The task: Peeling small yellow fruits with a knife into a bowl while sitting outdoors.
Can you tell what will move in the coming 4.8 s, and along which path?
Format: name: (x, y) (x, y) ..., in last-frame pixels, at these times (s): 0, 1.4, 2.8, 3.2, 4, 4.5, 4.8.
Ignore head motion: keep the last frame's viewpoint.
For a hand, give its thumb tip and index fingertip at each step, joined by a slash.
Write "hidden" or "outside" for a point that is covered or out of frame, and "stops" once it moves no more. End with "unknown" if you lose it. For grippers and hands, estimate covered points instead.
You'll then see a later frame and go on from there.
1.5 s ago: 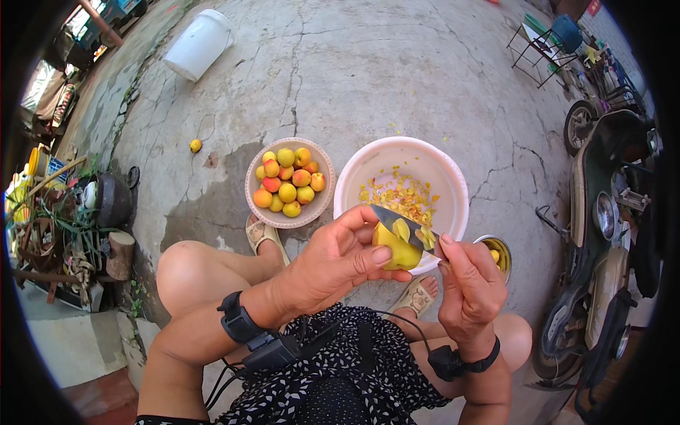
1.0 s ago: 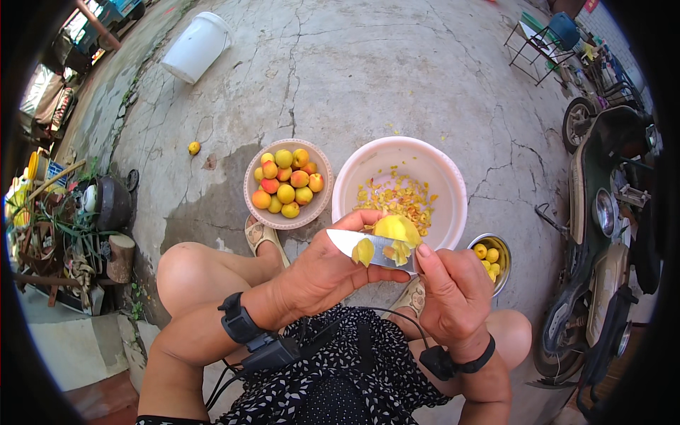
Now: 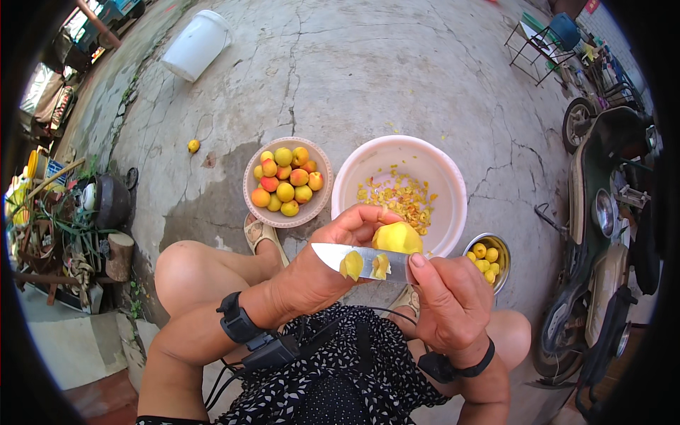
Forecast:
small yellow fruit: (397, 241) (400, 245) (393, 247) (397, 253) (387, 239) (387, 218) (388, 221)
steel paring knife: (367, 262) (383, 267) (386, 268) (378, 272) (419, 221) (380, 249) (370, 244)
left hand: (390, 269)/(397, 214) (393, 263)/(400, 218) (394, 271)/(404, 223) (396, 268)/(407, 229) (389, 264)/(392, 205) (365, 208)/(390, 195) (361, 205)/(387, 204)
right hand: (425, 281)/(417, 254) (433, 279)/(427, 255) (433, 279)/(429, 257) (434, 283)/(424, 259) (456, 255)/(454, 230) (429, 265)/(427, 243) (422, 269)/(419, 239)

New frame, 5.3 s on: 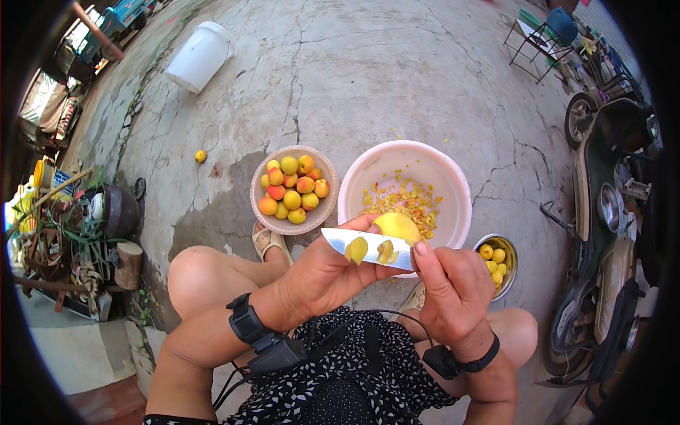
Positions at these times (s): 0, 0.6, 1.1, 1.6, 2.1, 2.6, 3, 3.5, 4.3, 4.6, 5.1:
small yellow fruit: (394, 232) (396, 235) (396, 233) (392, 238) (394, 239) (397, 237) (396, 242) (396, 237) (396, 253) (401, 245) (395, 253)
steel paring knife: (373, 249) (368, 261) (372, 253) (374, 262) (365, 268) (375, 255) (374, 265) (373, 257) (401, 240) (386, 265) (406, 240)
left hand: (362, 220)/(395, 211) (372, 224)/(395, 215) (369, 229)/(392, 213) (371, 245)/(394, 213) (373, 249)/(395, 211) (378, 255)/(395, 212) (389, 262)/(399, 216) (387, 244)/(400, 211) (386, 263)/(397, 216) (391, 268)/(401, 216) (386, 262)/(394, 213)
right hand: (428, 272)/(419, 242) (429, 286)/(417, 252) (429, 279)/(419, 244) (431, 278)/(419, 251) (425, 285)/(412, 256) (431, 279)/(421, 248) (432, 278)/(420, 253) (431, 273)/(423, 248) (443, 263)/(440, 237) (440, 276)/(433, 254) (449, 259)/(449, 235)

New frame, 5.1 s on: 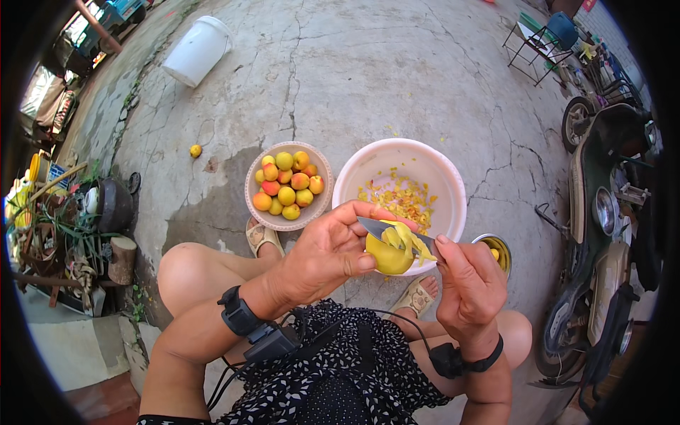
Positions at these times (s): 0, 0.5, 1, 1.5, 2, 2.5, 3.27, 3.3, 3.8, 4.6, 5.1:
small yellow fruit: (390, 250) (389, 244) (401, 279) (394, 249) (398, 217) (377, 206) (378, 217) (379, 219) (392, 232) (391, 232) (392, 253)
steel paring knife: (401, 237) (376, 264) (426, 210) (443, 217) (432, 199) (357, 227) (361, 235) (359, 238) (386, 234) (385, 241) (384, 256)
left hand: (380, 259)/(389, 210) (384, 286)/(385, 213) (400, 306)/(414, 218) (390, 269)/(398, 189) (383, 195)/(412, 194) (347, 184)/(379, 186) (359, 215)/(380, 192) (359, 214)/(381, 193) (372, 230)/(398, 199) (380, 236)/(392, 202) (386, 270)/(394, 215)
right hand: (443, 257)/(443, 233) (427, 274)/(423, 249) (460, 245)/(458, 218) (474, 252)/(476, 230) (460, 240)/(465, 214) (414, 252)/(409, 221) (421, 260)/(410, 226) (421, 261)/(409, 227) (437, 258)/(432, 228) (438, 264)/(433, 234) (436, 271)/(432, 245)

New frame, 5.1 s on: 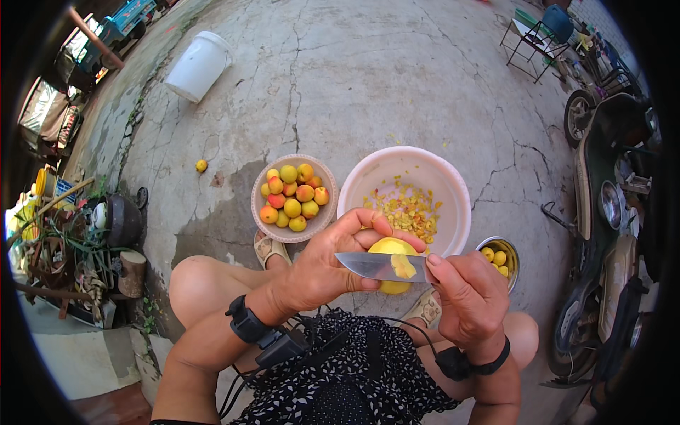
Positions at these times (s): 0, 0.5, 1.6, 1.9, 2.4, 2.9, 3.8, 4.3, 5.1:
small yellow fruit: (392, 265) (396, 254) (395, 253) (396, 256) (389, 238) (393, 242) (395, 252) (392, 239) (390, 240)
steel paring knife: (386, 267) (373, 278) (379, 271) (405, 244) (365, 273) (364, 269) (395, 242) (370, 264) (387, 257)
left hand: (386, 281)/(394, 226) (386, 270)/(392, 226) (387, 264)/(390, 210) (385, 262)/(399, 212) (376, 231)/(378, 216) (376, 238)/(381, 217) (374, 237)/(391, 216) (373, 229)/(390, 212) (374, 237)/(391, 216)
right hand: (438, 280)/(432, 254) (433, 289)/(422, 263) (435, 278)/(430, 257) (447, 264)/(449, 242) (424, 289)/(413, 261) (422, 284)/(411, 256) (441, 267)/(437, 236) (423, 282)/(412, 254) (439, 272)/(432, 245)

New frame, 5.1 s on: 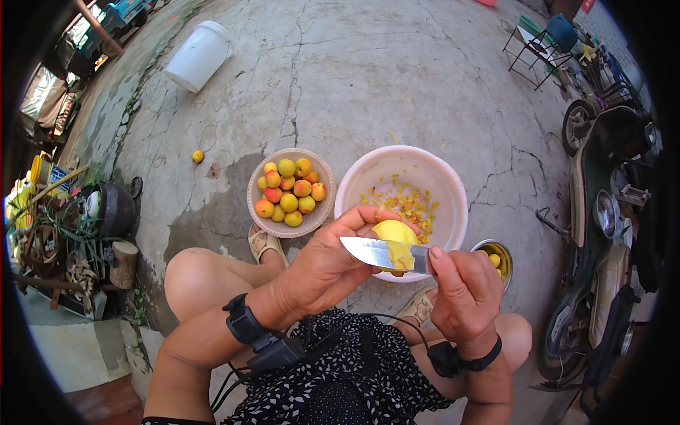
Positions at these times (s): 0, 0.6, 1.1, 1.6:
steel paring knife: (389, 255) (379, 266) (382, 264) (424, 210)
right hand: (439, 271)/(435, 245) (432, 278)/(426, 254) (434, 274)/(428, 254) (454, 247)/(457, 225)

